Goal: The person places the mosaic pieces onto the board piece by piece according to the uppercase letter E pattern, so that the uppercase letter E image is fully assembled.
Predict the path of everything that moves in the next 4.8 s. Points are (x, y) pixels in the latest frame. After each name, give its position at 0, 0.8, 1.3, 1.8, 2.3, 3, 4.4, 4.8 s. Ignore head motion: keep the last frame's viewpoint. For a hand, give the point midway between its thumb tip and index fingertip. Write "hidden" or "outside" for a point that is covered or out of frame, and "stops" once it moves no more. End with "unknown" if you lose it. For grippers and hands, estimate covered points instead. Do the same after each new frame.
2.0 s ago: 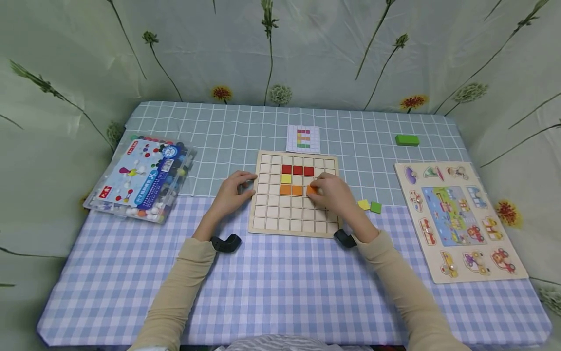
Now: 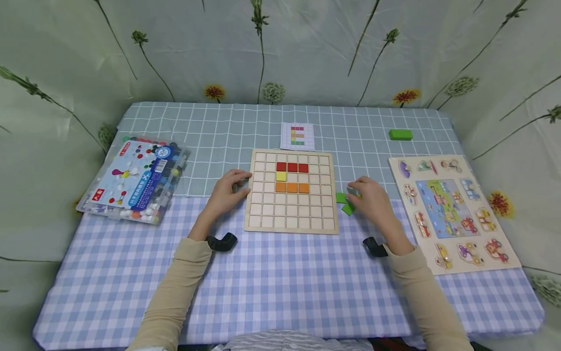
yellow square tile: hidden (358, 199) (355, 200) (340, 194) (309, 196) (287, 199) (280, 200) (280, 200)
right hand: (346, 191) (357, 197) (357, 201) (341, 196) (309, 197) (285, 199) (282, 200) (304, 198)

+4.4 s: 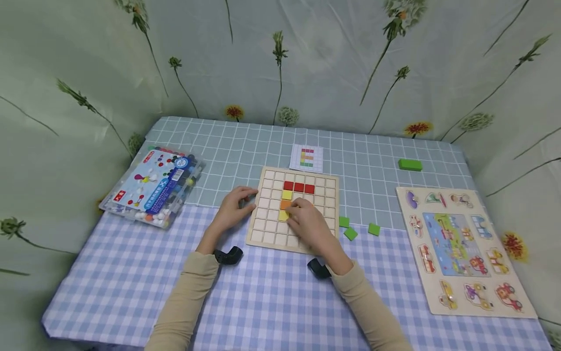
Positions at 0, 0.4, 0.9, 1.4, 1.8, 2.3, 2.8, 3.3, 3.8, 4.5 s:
green square tile: (344, 221) (344, 221) (344, 221) (344, 222) (345, 223) (343, 218) (319, 219) (298, 224) (286, 228) (283, 226)
right hand: (285, 216) (307, 216) (339, 218) (343, 223) (345, 224) (341, 220) (316, 221) (295, 225) (283, 229) (280, 229)

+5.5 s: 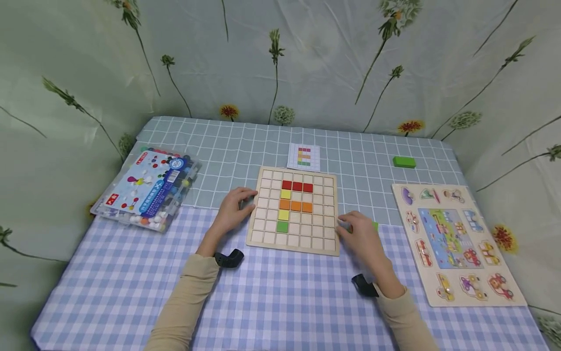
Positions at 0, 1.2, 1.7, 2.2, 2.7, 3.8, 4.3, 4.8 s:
green square tile: hidden (349, 231) (334, 230) (305, 228) (295, 228) stops
right hand: (336, 225) (350, 232) (333, 231) (305, 230) (294, 229) (311, 227) (342, 222) (368, 222)

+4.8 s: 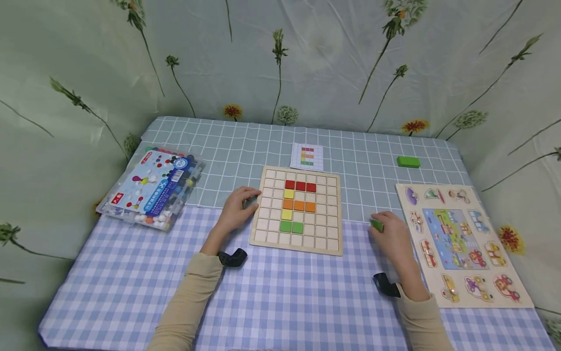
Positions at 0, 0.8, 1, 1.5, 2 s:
green square tile: (377, 224) (373, 227) (368, 226) (344, 228) (325, 227)
right hand: (372, 222) (374, 227) (368, 227) (344, 229) (324, 229)

